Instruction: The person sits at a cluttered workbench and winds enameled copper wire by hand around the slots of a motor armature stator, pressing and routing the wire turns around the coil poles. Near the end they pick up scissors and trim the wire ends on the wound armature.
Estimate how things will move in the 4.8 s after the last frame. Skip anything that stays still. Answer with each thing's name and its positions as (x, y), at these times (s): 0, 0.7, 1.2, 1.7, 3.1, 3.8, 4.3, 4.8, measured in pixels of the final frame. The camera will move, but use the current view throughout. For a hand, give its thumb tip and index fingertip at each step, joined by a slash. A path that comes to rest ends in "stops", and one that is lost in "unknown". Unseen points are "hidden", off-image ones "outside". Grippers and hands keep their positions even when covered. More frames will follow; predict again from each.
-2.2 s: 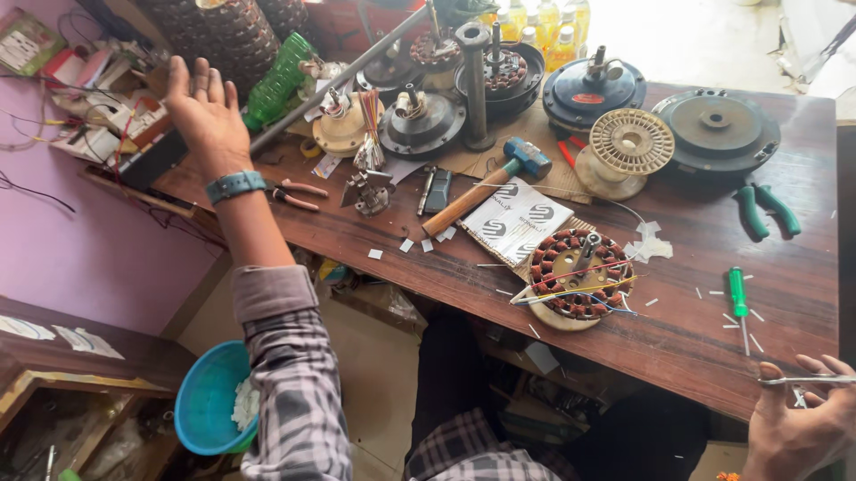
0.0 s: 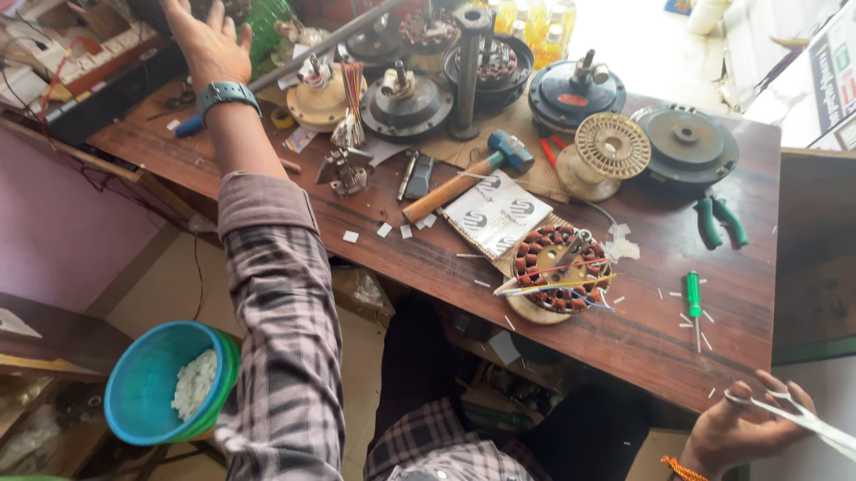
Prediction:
metal scissors: (807, 421) (730, 373) (734, 367) (724, 365) (714, 368) (722, 370) (736, 372) (701, 392)
right hand: (737, 383)/(790, 388) (711, 370)/(727, 375) (709, 374)/(728, 375) (705, 371)/(725, 373) (695, 381)/(711, 380) (707, 368)/(728, 371) (713, 387)/(729, 381) (636, 408)/(642, 388)

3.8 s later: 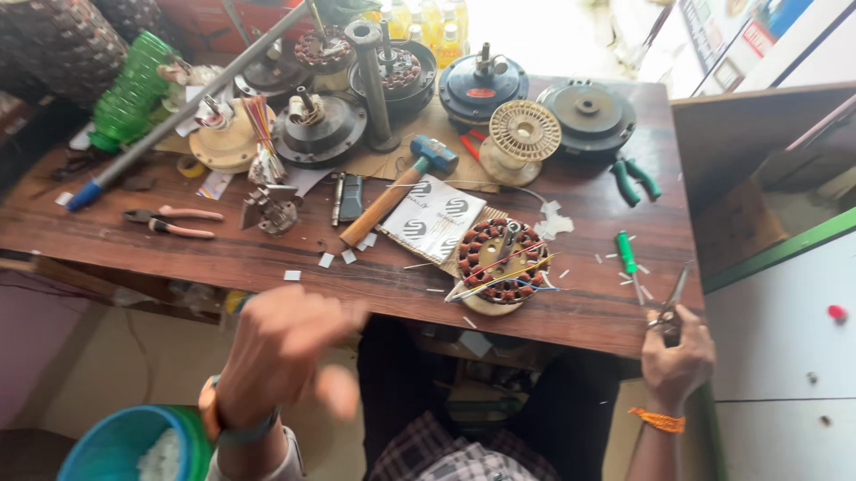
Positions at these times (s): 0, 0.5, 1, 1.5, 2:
metal scissors: (667, 313) (678, 311) (654, 338) (535, 332) (537, 330)
left hand: (359, 403)/(359, 304) (216, 153)/(259, 174) (540, 303)/(545, 277) (541, 299)/(546, 288) (538, 302)/(547, 291)
right hand: (655, 314)/(673, 312) (664, 330)/(675, 321) (603, 369)/(605, 348) (504, 383)/(522, 338) (510, 376)/(533, 340)

